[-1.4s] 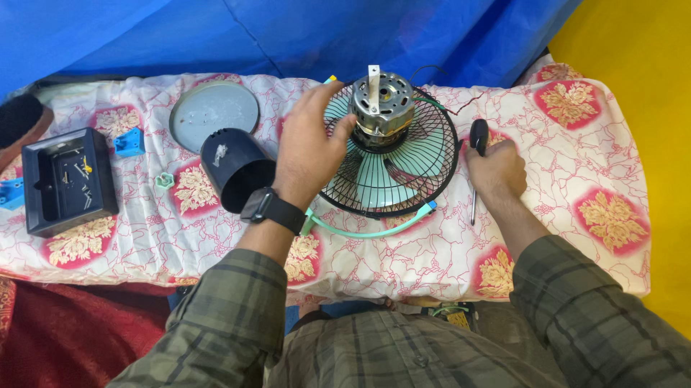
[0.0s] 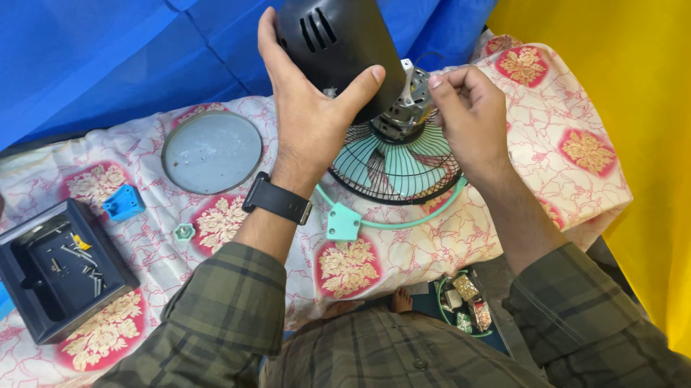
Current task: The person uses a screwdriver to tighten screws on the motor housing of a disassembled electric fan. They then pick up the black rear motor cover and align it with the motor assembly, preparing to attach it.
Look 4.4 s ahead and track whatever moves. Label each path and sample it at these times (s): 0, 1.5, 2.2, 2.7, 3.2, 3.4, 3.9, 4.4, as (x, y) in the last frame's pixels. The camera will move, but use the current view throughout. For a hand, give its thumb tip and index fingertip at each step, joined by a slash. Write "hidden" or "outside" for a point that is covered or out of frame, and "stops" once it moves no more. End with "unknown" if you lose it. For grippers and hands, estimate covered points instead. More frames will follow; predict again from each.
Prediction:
black rear motor cover: (340, 54) (355, 48) (333, 28) (337, 13) (334, 8) (342, 11) (364, 9) (372, 27)
twisted red and black wire: (429, 63) (423, 32) (436, 8) (402, 0) (386, 19) (383, 12) (383, 32) (386, 32)
left hand: (376, 73)/(271, 14) (319, 36)/(289, 44) (264, 47)/(313, 36) (268, 36)/(316, 28) (262, 33)/(307, 20) (267, 34)/(318, 19) (285, 35)/(334, 19) (297, 35)/(344, 35)
right hand: (435, 81)/(437, 91) (401, 72)/(405, 79) (424, 46)/(419, 31) (433, 40)/(417, 32) (433, 17)/(412, 17) (429, 17)/(413, 14) (410, 26)/(412, 21) (410, 23)/(412, 21)

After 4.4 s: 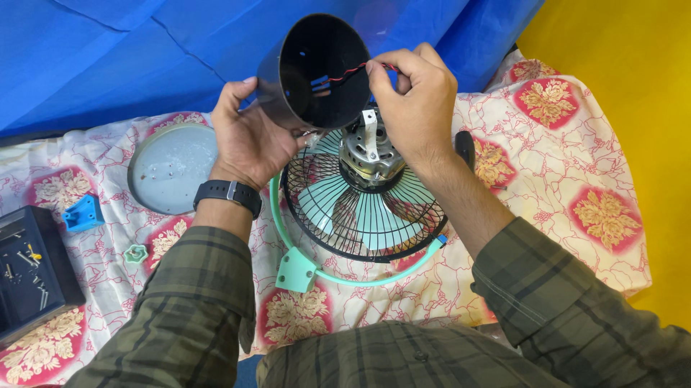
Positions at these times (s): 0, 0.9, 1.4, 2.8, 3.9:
black rear motor cover: (314, 73) (313, 79) (326, 69) (376, 46) (418, 72)
twisted red and black wire: (355, 69) (347, 73) (351, 72) (328, 46) (425, 20)
left hand: (248, 73)/(309, 70) (250, 71)/(304, 71) (259, 48)/(317, 58) (318, 39)/(311, 49) outside
right hand: (373, 65)/(375, 62) (365, 71)/(359, 63) (362, 69)/(356, 62) (456, 4)/(388, 27) (425, 111)/(438, 37)

